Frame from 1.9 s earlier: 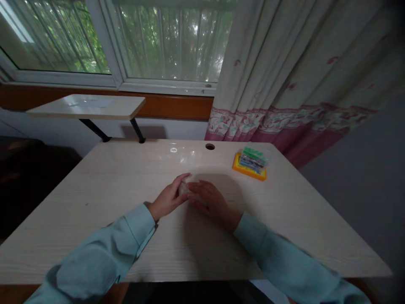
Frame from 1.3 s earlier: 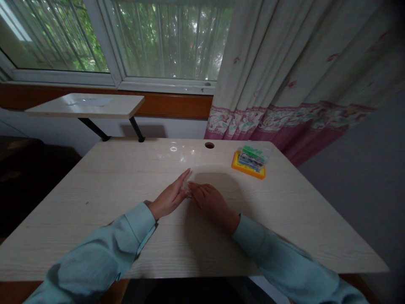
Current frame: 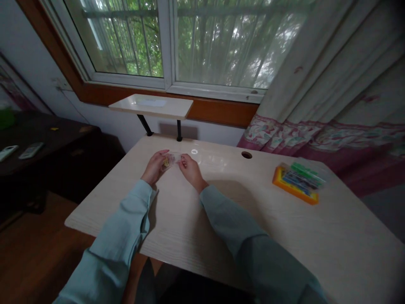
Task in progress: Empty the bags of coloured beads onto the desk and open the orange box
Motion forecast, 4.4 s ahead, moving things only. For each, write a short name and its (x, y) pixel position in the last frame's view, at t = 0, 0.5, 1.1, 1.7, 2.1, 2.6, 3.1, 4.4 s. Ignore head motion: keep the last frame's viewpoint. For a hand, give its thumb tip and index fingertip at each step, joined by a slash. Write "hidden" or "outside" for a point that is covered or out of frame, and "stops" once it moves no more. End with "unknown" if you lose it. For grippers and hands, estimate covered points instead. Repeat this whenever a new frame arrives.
small clear box for pale yellow beads: (171, 160) (173, 160) (175, 163) (174, 162) (163, 154) (153, 157) (150, 155) (153, 159)
clear plastic box for green beads: (308, 175) (308, 175) (308, 175) (308, 175) (308, 175) (308, 175) (309, 172) (201, 176)
left hand: (167, 157)/(168, 152) (174, 159)/(173, 153) (177, 166)/(178, 159) (176, 167)/(178, 158) (156, 151)/(157, 150) (147, 154)/(133, 150) (147, 159)/(134, 148) (198, 187)/(196, 166)
right hand: (179, 164)/(177, 158) (183, 165)/(179, 160) (186, 165)/(178, 159) (186, 163)/(179, 159) (183, 160)/(182, 154) (241, 129)/(237, 123) (309, 176)/(319, 161) (203, 186)/(198, 171)

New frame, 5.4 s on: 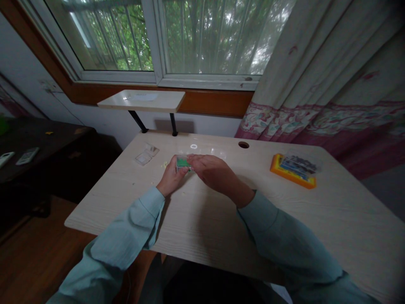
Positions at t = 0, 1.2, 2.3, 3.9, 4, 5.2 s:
clear plastic box for green beads: (184, 163) (196, 158) (185, 160) (110, 142) (112, 144) (139, 158)
left hand: (188, 167)/(187, 162) (184, 157)/(188, 156) (172, 163)/(176, 155) (113, 153)/(108, 147) (111, 157)/(102, 152) (130, 149)/(108, 128)
right hand: (194, 169)/(187, 163) (211, 144)/(205, 142) (198, 169)/(196, 163) (202, 161)/(199, 155) (202, 161)/(199, 154) unknown

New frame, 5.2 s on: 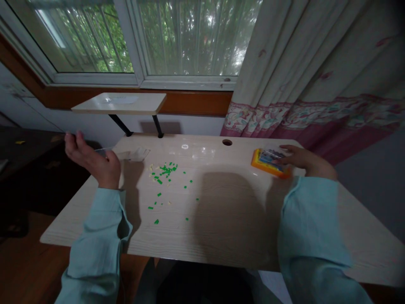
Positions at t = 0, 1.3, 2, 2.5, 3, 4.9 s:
clear plastic box for brown beads: hidden (175, 165) (173, 166) (172, 162) (176, 164) (158, 137)
left hand: (110, 154)/(83, 133) (174, 169)/(176, 155) (164, 161)/(165, 151) (163, 166)/(167, 153) (162, 169)/(170, 161) (138, 150)/(135, 142)

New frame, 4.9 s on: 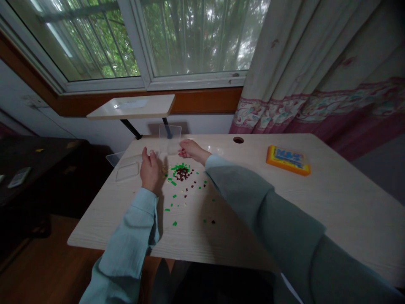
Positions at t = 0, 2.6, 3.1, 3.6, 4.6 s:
clear plastic box for blue beads: (289, 156) (176, 164) (184, 165) (185, 168) (187, 167)
right hand: (180, 144)/(179, 146) (176, 165)/(182, 164) (192, 153)/(189, 149) (194, 168)/(190, 163) (197, 166)/(199, 166)

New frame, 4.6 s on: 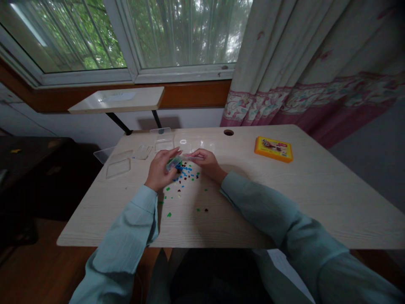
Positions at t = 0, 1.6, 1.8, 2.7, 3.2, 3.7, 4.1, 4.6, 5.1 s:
clear plastic box for blue beads: (179, 160) (183, 136) stops
orange hinged box: (273, 149) (264, 147) (229, 149) (184, 161) (191, 153) (195, 152) (197, 153) stops
left hand: (174, 168)/(180, 149) (159, 151)/(160, 141) (175, 158)/(172, 144) (175, 157)/(179, 151) (173, 156)/(174, 149) (172, 157)/(172, 150) (171, 162)/(175, 154) (172, 166)/(176, 158) (171, 164)/(173, 157)
right hand: (189, 158)/(191, 158) (258, 155)/(259, 140) (227, 163)/(228, 140) (188, 157)/(182, 149) (201, 139)/(195, 147) (213, 139)/(206, 148) (212, 135)/(206, 144) (217, 141)/(215, 149) (216, 141)/(214, 148)

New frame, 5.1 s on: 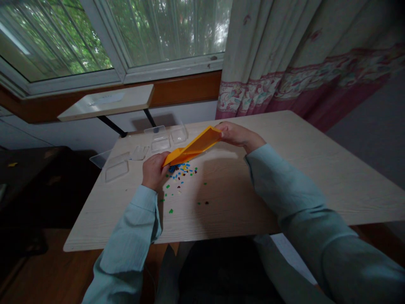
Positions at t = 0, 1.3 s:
orange hinged box: (192, 148) (214, 124)
left hand: (169, 162)/(170, 155) (148, 145)/(153, 141)
right hand: (210, 134)/(209, 142) (222, 122)/(221, 125)

